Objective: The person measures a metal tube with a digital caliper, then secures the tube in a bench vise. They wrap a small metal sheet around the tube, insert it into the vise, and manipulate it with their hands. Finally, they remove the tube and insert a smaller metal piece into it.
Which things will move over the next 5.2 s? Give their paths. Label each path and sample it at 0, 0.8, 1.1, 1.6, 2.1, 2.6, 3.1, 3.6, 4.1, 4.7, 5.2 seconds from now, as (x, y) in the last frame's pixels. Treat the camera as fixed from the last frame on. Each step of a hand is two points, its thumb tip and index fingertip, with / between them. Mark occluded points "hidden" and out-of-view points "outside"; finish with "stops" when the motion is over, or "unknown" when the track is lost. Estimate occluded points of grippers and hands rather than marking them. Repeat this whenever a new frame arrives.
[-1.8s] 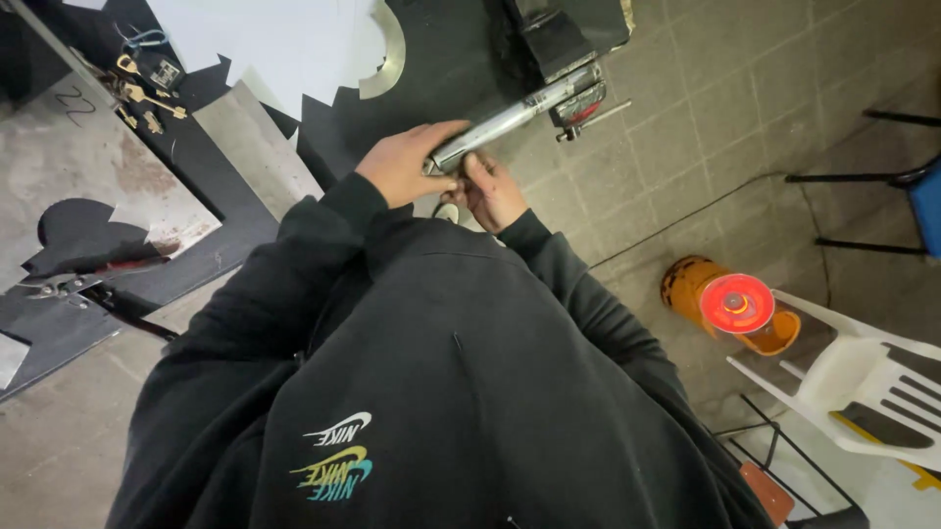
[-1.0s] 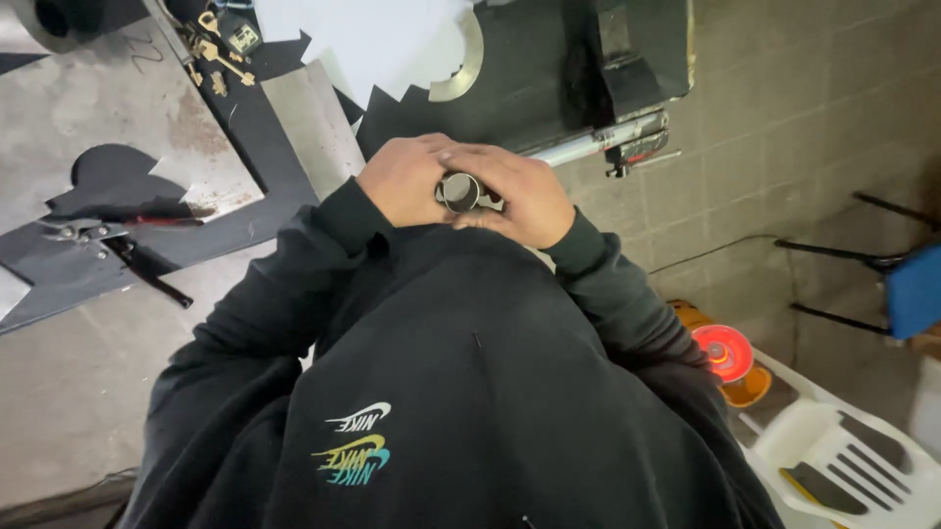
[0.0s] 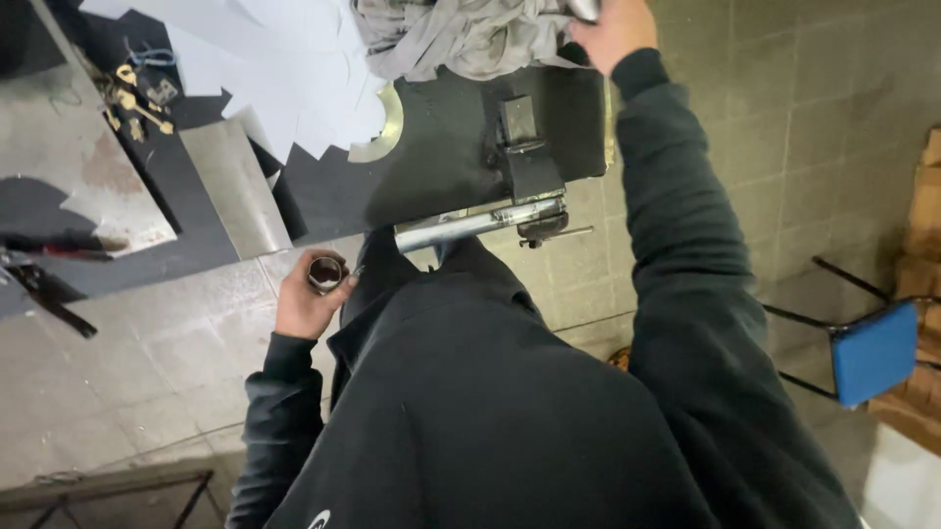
small rolled sheet-metal sleeve: (325, 272) (283, 274) (253, 315) (234, 330) (233, 272) (225, 273) (206, 276) (219, 267) (247, 302) (283, 330) (299, 341)
long dull steel pipe: (584, 7) (448, 265) (390, 309) (379, 322) (355, 318) (333, 318) (325, 320) (407, 417) (329, 458) (228, 355) (232, 376)
left hand: (354, 279)/(338, 260) (311, 306)/(286, 246) (281, 344)/(259, 291) (275, 361)/(220, 299) (261, 301)/(209, 242) (260, 292)/(226, 251) (244, 306)/(208, 255) (170, 273)/(231, 238) (186, 311)/(259, 285) (278, 353)/(299, 305) (292, 358)/(317, 340)
right hand: (571, 24)/(592, 0) (519, 299)/(528, 266) (477, 335)/(465, 296) (468, 338)/(449, 302) (434, 351)/(423, 305) (417, 342)/(406, 294) (406, 347)/(400, 296) (420, 397)/(441, 340) (336, 434)/(358, 353) (300, 350)/(298, 306) (323, 360)/(284, 298)

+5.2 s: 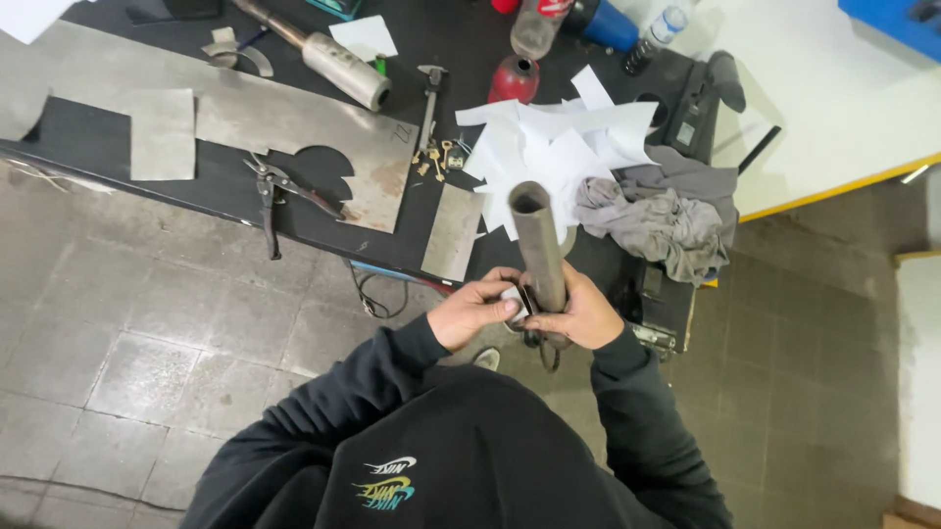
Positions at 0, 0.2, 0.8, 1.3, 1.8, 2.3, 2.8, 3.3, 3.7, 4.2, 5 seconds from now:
small rolled sheet-metal sleeve: (518, 303) (516, 302) (496, 285) (374, 307) (370, 352) (309, 387) (123, 433) outside outside outside outside
long dull steel pipe: (543, 267) (555, 264) (563, 258) (819, 199) (675, 173) (671, 195) (603, 223) hidden hidden hidden hidden
left hand: (514, 308)/(523, 311) (509, 302)/(525, 306) (491, 300)/(508, 276) (368, 297)/(376, 295) (352, 334)/(350, 335) (306, 374)/(296, 369) (140, 417)/(132, 411) outside outside outside outside
right hand: (526, 325)/(529, 269) (528, 320)/(530, 279) (547, 315)/(544, 275) (785, 196)/(827, 180) (666, 194)/(685, 181) (671, 192)/(695, 176) (434, 200)/(431, 189) outside outside outside outside

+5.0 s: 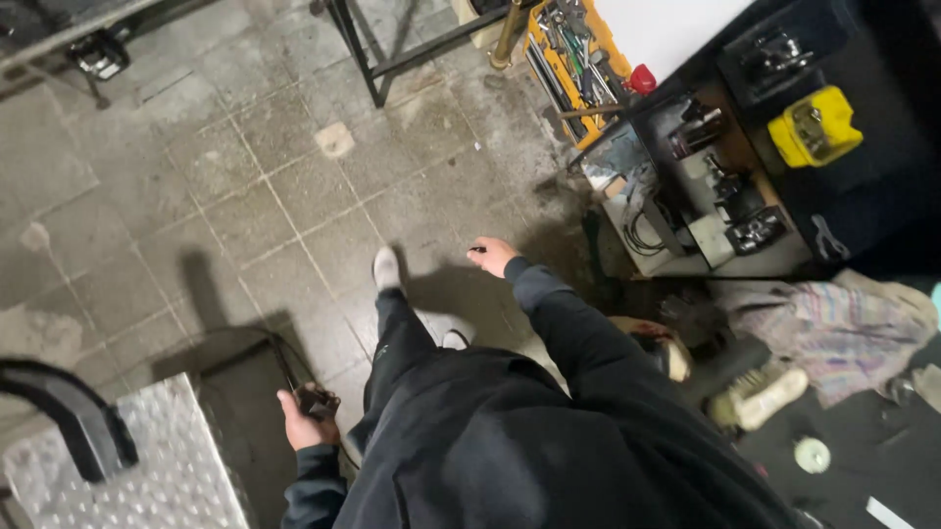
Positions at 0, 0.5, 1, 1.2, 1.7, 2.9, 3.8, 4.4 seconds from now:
small rolled sheet-metal sleeve: (313, 401) (269, 115) (280, 94) (303, 65) outside outside outside outside
left hand: (277, 393)/(311, 386) (242, 94)/(274, 111) (250, 80)/(280, 86) (264, 52)/(298, 58) outside outside outside outside
right hand: (468, 255)/(473, 253) (521, 156)/(523, 162) outside outside outside outside outside outside

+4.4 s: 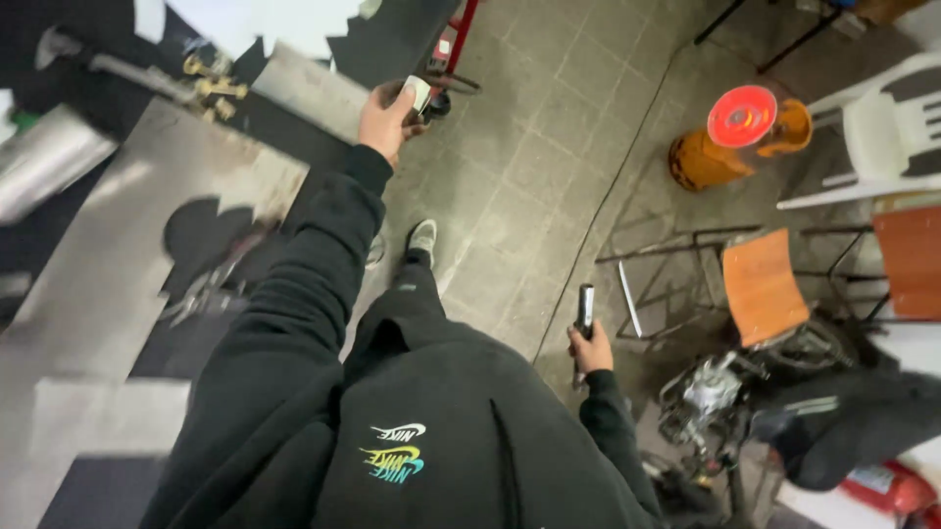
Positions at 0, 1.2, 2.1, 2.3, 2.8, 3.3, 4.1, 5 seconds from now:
small rolled sheet-metal sleeve: (416, 96) hidden hidden hidden hidden hidden (461, 15) outside
shiny chrome tube: (584, 335) outside outside outside outside outside outside outside
left hand: (409, 89)/(407, 84) outside (478, 3)/(467, 26) (477, 4)/(470, 20) (478, 8)/(461, 22) outside (478, 14)/(444, 7) outside
right hand: (570, 327)/(576, 330) outside outside outside outside outside outside outside

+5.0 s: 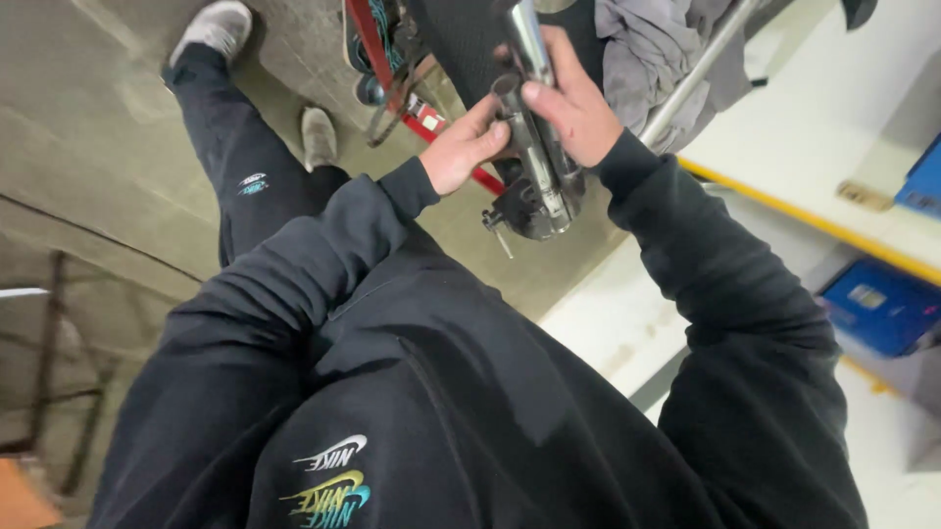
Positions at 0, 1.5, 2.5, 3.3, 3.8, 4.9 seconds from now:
small rolled sheet-metal sleeve: (512, 118) (548, 110) (555, 119) (546, 118) (550, 110) (561, 115)
shiny chrome tube: (545, 85) (559, 72) (628, 113) (557, 101) stops
left hand: (500, 127)/(521, 96) (564, 158)/(561, 64) (558, 160)/(569, 73) (559, 133)/(577, 92) (557, 131)/(580, 80) (584, 144)/(586, 95)
right hand: (529, 90)/(518, 39) (529, 81)/(568, 25) (632, 70)/(616, 89) (539, 72)/(539, 34) (534, 90)/(557, 7) (528, 77)/(537, 36)

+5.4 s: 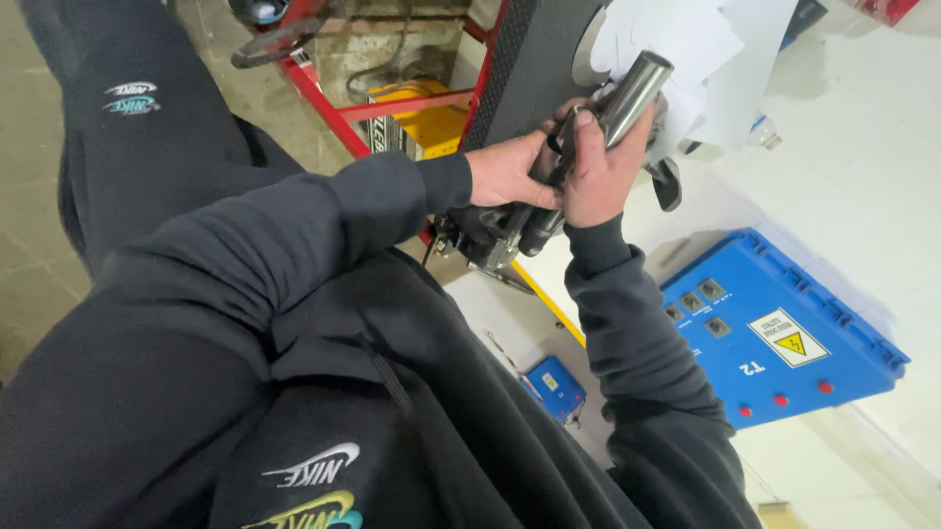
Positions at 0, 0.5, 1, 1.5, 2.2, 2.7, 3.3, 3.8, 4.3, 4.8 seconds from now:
small rolled sheet-metal sleeve: (550, 159) (549, 163) (544, 162) (540, 161) (532, 162) (530, 156) (529, 152) (541, 159) (549, 159) (543, 149)
shiny chrome tube: (593, 150) (589, 157) (592, 140) (586, 165) (616, 233) (611, 190) (590, 152) (589, 139) (596, 143) (600, 135)
left hand: (563, 205)/(582, 150) (557, 205)/(585, 137) (544, 209)/(580, 138) (540, 195)/(572, 153) (534, 193)/(553, 145) (527, 177)/(540, 130) (543, 178)/(557, 125) (558, 214)/(550, 119) (578, 207)/(553, 110) (585, 191)/(559, 128)
right hand: (586, 115)/(609, 93) (581, 114)/(614, 94) (576, 114)/(635, 97) (608, 123)/(568, 106) (655, 213)/(636, 201) (626, 164)/(611, 147) (584, 111)/(594, 90) (566, 116)/(593, 74) (593, 128)/(588, 100) (602, 124)/(584, 89)

